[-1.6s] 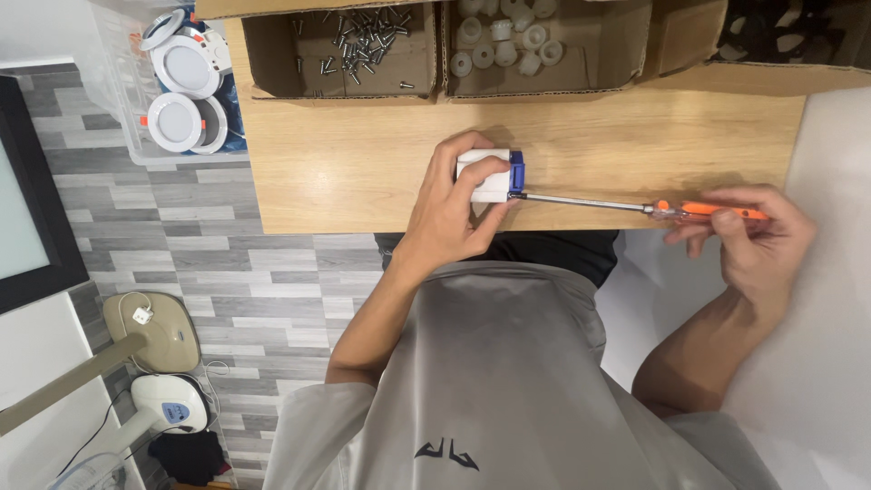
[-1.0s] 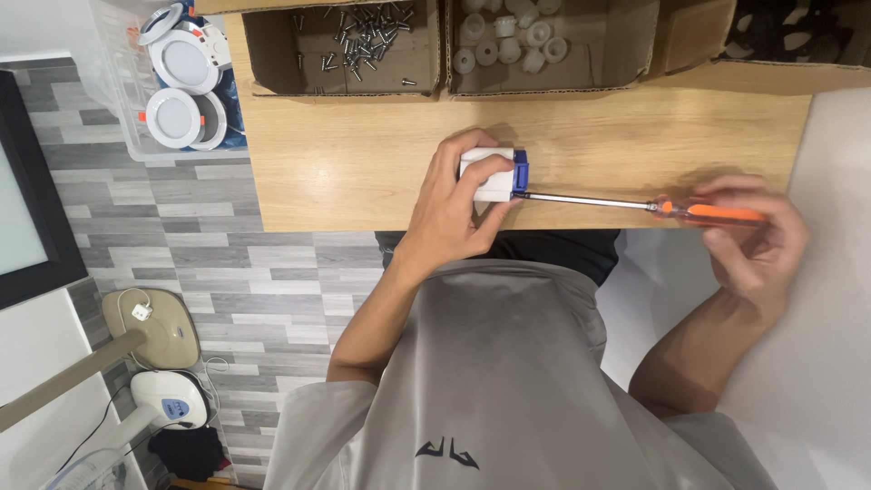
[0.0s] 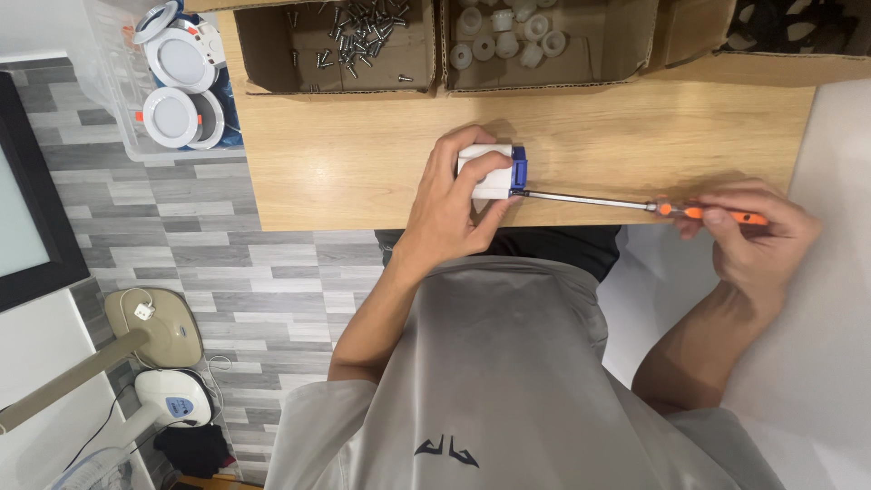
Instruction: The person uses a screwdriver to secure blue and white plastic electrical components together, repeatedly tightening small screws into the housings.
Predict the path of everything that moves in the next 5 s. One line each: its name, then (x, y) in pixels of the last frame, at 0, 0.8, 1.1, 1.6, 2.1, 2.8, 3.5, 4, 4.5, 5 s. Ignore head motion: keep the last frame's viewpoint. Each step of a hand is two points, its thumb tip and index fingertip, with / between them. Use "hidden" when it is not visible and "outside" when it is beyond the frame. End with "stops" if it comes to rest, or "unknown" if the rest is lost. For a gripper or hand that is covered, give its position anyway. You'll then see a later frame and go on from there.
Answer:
right hand: (706, 205)/(703, 198) (701, 211)/(711, 197) (713, 206)/(695, 187) (696, 221)/(713, 208) (706, 206)/(707, 203) (716, 192)/(699, 204) (712, 221)/(717, 198) (697, 221)/(713, 208) (717, 200)/(706, 204) (706, 235)/(715, 199)

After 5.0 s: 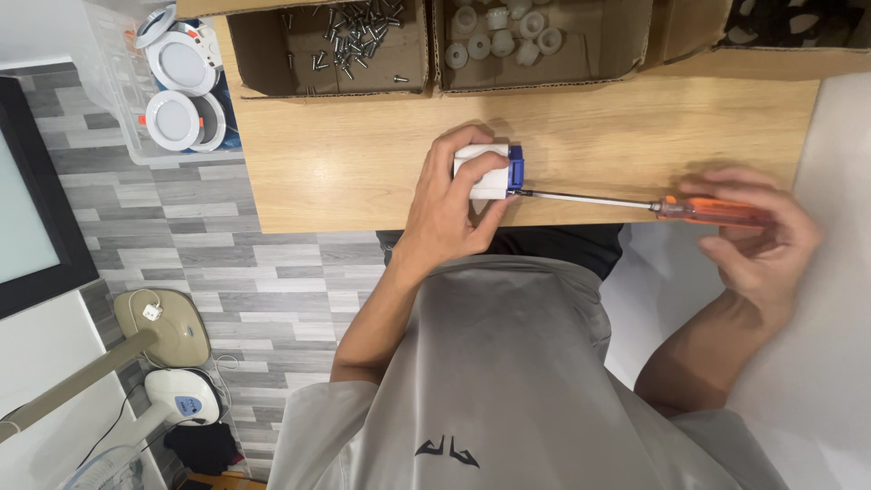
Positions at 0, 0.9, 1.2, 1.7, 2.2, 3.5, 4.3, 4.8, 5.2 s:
orange-handled screwdriver: (661, 207) (677, 206) (683, 208) (694, 207) (712, 189) (687, 196) (671, 194) (661, 202) (657, 199)
left hand: (513, 191)/(504, 157) (521, 192)/(509, 158) (541, 202)/(532, 180) (486, 150)/(470, 137) (398, 70)/(373, 59) (521, 188)/(510, 169) (515, 187)/(514, 157) (525, 194)/(515, 160) (522, 192)/(516, 160)
right hand: (708, 233)/(717, 196) (706, 225)/(734, 233) (716, 225)/(742, 237) (729, 226)/(758, 238) (764, 215)/(793, 208) (776, 208)/(789, 185) (752, 204)/(765, 183) (731, 198)/(726, 199) (716, 210)/(728, 192)

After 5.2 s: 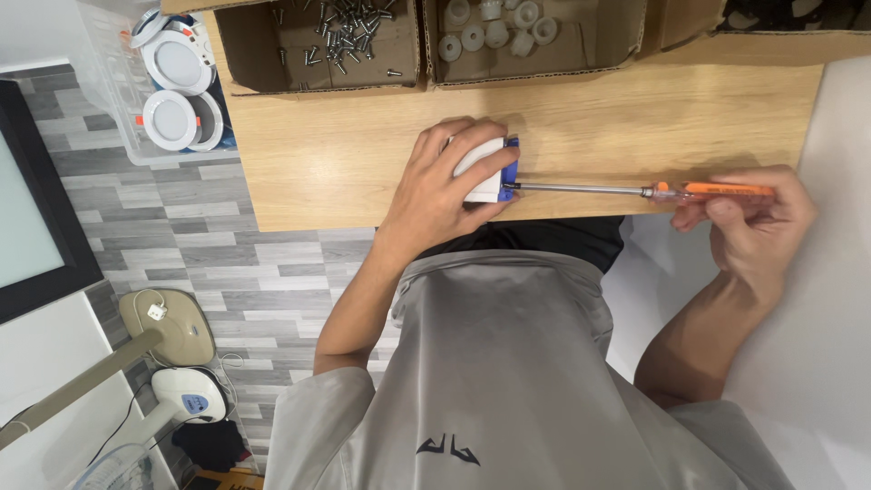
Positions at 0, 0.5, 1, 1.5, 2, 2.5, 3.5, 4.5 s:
right hand: (716, 202)/(727, 184) (727, 192)/(705, 179) (697, 214)/(723, 199) (702, 201)/(711, 191) (724, 184)/(698, 183) (697, 211)/(713, 193) (698, 204)/(696, 191) (696, 216)/(711, 203)

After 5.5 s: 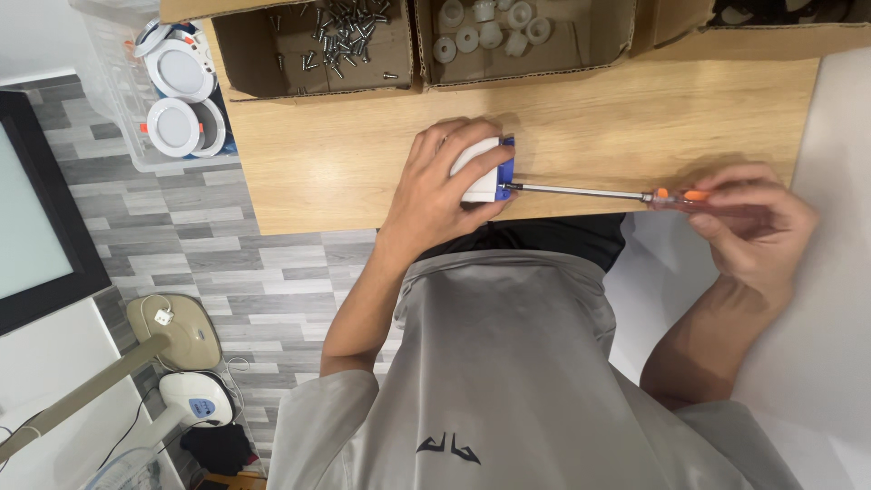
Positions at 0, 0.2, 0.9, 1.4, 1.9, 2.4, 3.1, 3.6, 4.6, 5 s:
orange-handled screwdriver: (655, 197) (652, 200) (655, 199) (656, 206) (667, 201) (680, 198) (685, 188) (696, 173) (683, 192) (673, 196)
left hand: (515, 184)/(505, 152) (524, 201)/(507, 153) (500, 189)/(507, 154) (500, 184)/(506, 156) (510, 183)/(508, 156) (460, 151)/(452, 140) (414, 119)/(393, 115) (521, 193)/(495, 136) (519, 192)/(499, 167) (523, 195)/(500, 170)
right hand: (694, 218)/(710, 197) (721, 180)/(692, 189) (685, 217)/(710, 202) (692, 217)/(695, 193) (703, 219)/(717, 198) (723, 220)/(737, 195) (724, 226)/(742, 189) (782, 190)/(778, 175) (780, 206)/(764, 186) (764, 209)/(753, 190)

